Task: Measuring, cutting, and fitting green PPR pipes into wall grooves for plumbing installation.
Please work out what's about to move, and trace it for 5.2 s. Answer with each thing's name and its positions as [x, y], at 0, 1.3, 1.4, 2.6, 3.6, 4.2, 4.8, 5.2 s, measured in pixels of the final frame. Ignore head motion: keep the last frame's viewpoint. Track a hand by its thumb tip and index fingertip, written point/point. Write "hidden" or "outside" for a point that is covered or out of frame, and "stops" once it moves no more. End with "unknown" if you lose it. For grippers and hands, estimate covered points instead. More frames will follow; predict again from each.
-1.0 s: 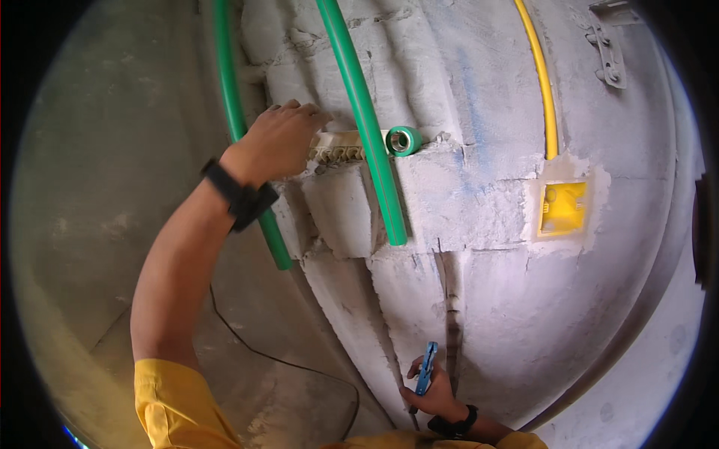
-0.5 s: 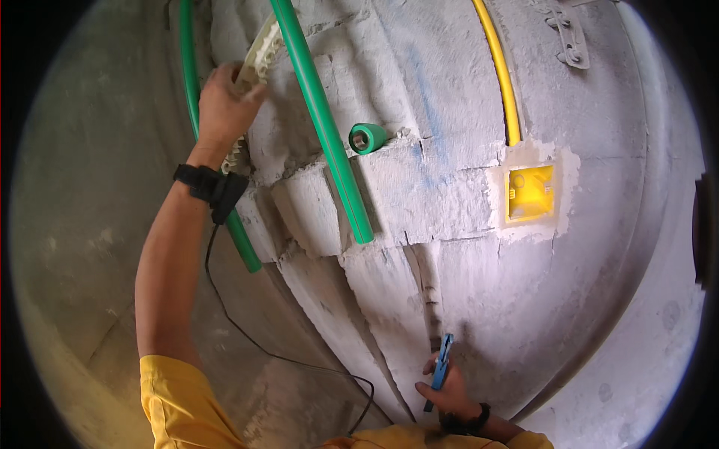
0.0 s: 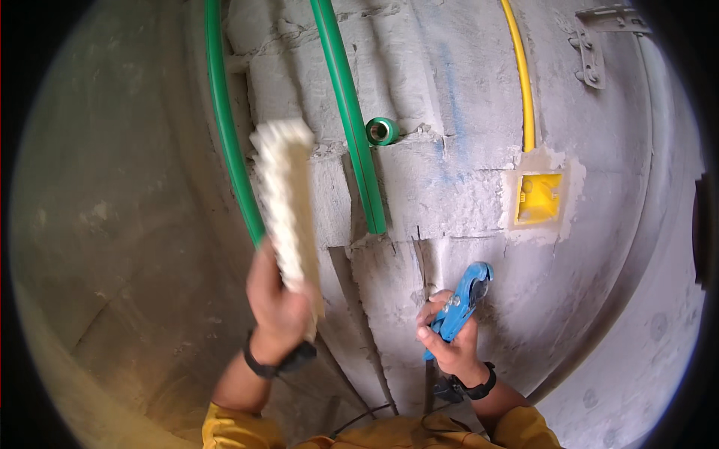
white plastic pipe clip strip: [292, 224] [331, 245] [332, 245] [335, 240] [333, 244] [334, 244] [335, 252] [369, 422]
blue pipe cutter: [458, 308] [439, 220] [438, 231] [418, 254] [400, 258] [396, 262] [381, 273] [387, 415]
left hand: [315, 271]/[285, 227] [302, 257]/[282, 228] [304, 258]/[285, 228] [311, 263]/[293, 231] [310, 264]/[297, 231] [310, 264]/[296, 232] [308, 277]/[294, 245] [361, 441]/[354, 420]
right hand: [419, 330]/[431, 300] [402, 244]/[411, 214] [403, 247]/[405, 218] [415, 256]/[386, 237] [409, 259]/[382, 240] [406, 257]/[380, 240] [401, 273]/[376, 253] [401, 410]/[389, 403]

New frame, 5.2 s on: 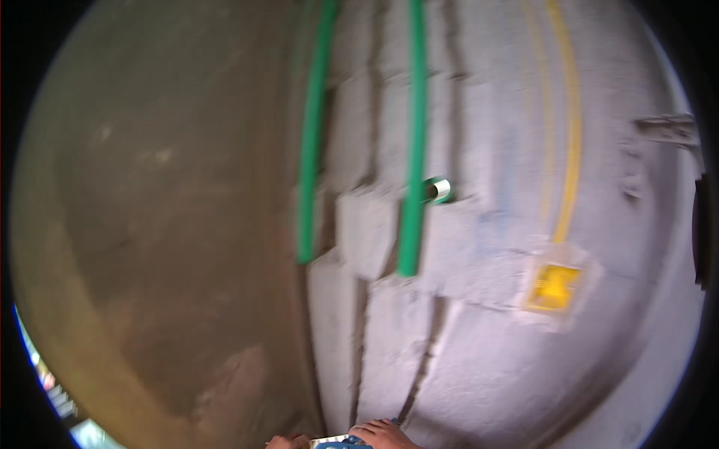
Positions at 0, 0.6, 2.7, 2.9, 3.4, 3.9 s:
white plastic pipe clip strip: [328, 442] outside hidden hidden hidden hidden
blue pipe cutter: [346, 445] outside outside outside hidden outside
right hand: [362, 443]/[355, 432] outside outside outside unknown

